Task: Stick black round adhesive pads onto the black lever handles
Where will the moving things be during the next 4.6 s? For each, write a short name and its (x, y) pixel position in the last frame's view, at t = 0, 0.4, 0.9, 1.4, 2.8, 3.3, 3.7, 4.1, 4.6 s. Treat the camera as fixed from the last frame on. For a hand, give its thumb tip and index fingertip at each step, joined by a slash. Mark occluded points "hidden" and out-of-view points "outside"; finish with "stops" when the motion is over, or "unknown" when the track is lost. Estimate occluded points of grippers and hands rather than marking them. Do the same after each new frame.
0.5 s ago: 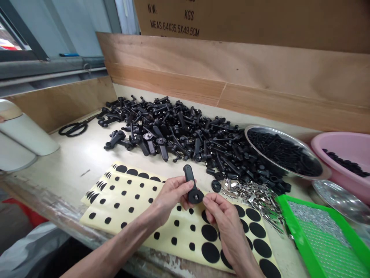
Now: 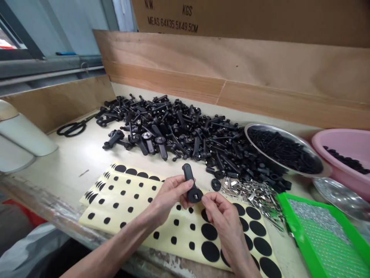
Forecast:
black lever handle: (191, 183) (192, 183) (194, 181) (193, 182) (191, 191) (147, 199) hidden hidden hidden
black round adhesive pad: (196, 195) (197, 196) (200, 195) (199, 196) (195, 205) (149, 215) hidden hidden hidden
left hand: (195, 180)/(199, 189) (197, 185)/(199, 186) (200, 200)/(202, 183) (199, 198)/(202, 183) (193, 200)/(201, 192) (140, 212)/(149, 200) (129, 250)/(139, 231) (197, 225)/(207, 221) (201, 229)/(204, 218)
right hand: (203, 194)/(203, 206) (204, 194)/(205, 206) (206, 194)/(206, 206) (205, 197)/(207, 199) (207, 201)/(197, 197) (209, 227)/(192, 213) (215, 212)/(213, 214) (216, 216)/(215, 216) (218, 219)/(217, 227)

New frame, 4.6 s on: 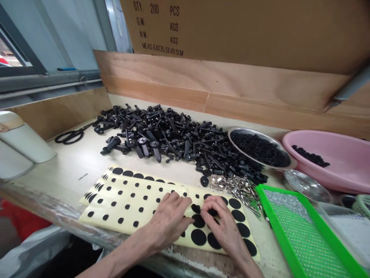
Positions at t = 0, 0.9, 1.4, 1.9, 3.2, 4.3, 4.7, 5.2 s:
black lever handle: (156, 151) (156, 151) (156, 151) hidden (175, 178) stops
black round adhesive pad: (197, 208) (185, 191) (181, 187) hidden (181, 184) stops
left hand: (190, 217)/(193, 208) (181, 191)/(181, 196) (176, 187)/(179, 188) (151, 153)/(159, 154) (176, 173)/(178, 176) stops
right hand: (204, 208)/(204, 214) (199, 192)/(200, 183) (188, 190)/(189, 196) unknown

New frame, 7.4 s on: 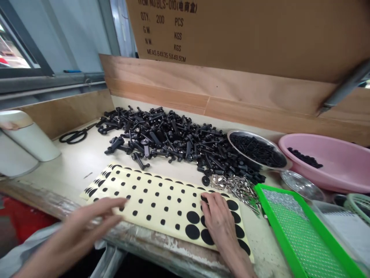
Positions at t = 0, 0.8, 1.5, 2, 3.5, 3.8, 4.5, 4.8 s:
black lever handle: (139, 161) (139, 161) (139, 161) (139, 161) (137, 161) (148, 160) (172, 175) (171, 175)
black round adhesive pad: (205, 200) (205, 200) (191, 190) (178, 181) hidden (193, 176) (179, 182) (178, 183)
yellow sheet of black pads: (166, 206) (160, 202) (163, 205) stops
left hand: (137, 219)/(143, 203) (198, 206)/(201, 197) (186, 185)/(186, 186) (176, 178)/(176, 183) (133, 163)/(143, 163) (152, 156)/(155, 160) (174, 169)/(176, 175) (174, 170)/(176, 174)
right hand: (205, 201)/(202, 197) (207, 196)/(205, 200) (202, 190)/(197, 192) (192, 181)/(194, 176) unknown

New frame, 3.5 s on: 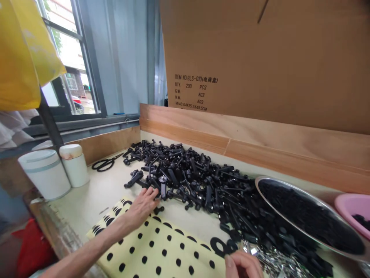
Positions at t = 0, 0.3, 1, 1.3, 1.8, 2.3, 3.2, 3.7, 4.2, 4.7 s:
black lever handle: (154, 201) (167, 205) (192, 233) stops
black round adhesive pad: hidden (219, 242) (200, 247) stops
left hand: (150, 203)/(159, 204) (172, 202)/(173, 205) (196, 226)/(197, 233) (195, 226)/(196, 232) (196, 226)/(198, 233) (196, 226)/(198, 233) (196, 227)/(198, 233) (197, 227)/(199, 233) (201, 236)/(199, 229) (202, 246)/(199, 233)

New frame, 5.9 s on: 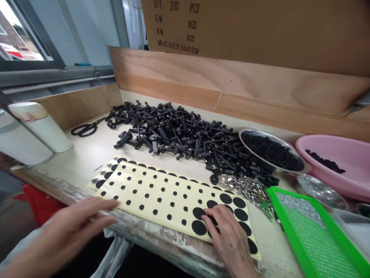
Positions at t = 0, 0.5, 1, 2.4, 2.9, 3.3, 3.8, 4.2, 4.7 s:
black lever handle: hidden hidden hidden (178, 173) (185, 180) (182, 179) stops
black round adhesive pad: (199, 213) (199, 213) (198, 216) (198, 180) (191, 189) stops
left hand: (131, 221)/(138, 207) (194, 227)/(200, 216) (191, 214)/(193, 214) (181, 168)/(185, 170) (188, 176)/(190, 179) (186, 174)/(186, 180) (185, 174)/(187, 178) (185, 174)/(187, 177) (189, 181)/(188, 178)
right hand: (206, 215)/(206, 215) (206, 215)/(205, 217) (206, 217)/(208, 224) (208, 186)/(206, 191) (200, 189)/(198, 198) (198, 187)/(198, 196) stops

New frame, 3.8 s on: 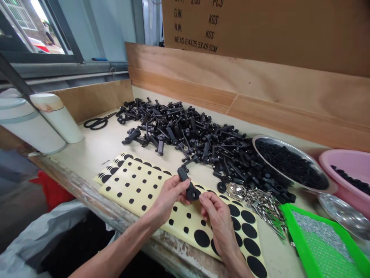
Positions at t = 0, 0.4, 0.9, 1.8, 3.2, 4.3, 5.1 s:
black lever handle: (187, 183) (187, 183) (188, 183) (186, 181) (179, 195) hidden hidden
black round adhesive pad: (194, 194) (193, 194) (195, 194) (193, 192) (186, 207) hidden hidden
left hand: (192, 179)/(193, 183) (193, 179)/(194, 183) (196, 188)/(195, 183) (195, 190)/(193, 183) (189, 216)/(187, 196) unknown
right hand: (201, 194)/(200, 203) (201, 193)/(200, 202) (202, 193)/(201, 203) (203, 193)/(209, 200) (192, 204)/(188, 201) (211, 198)/(204, 193) (224, 218)/(221, 217)

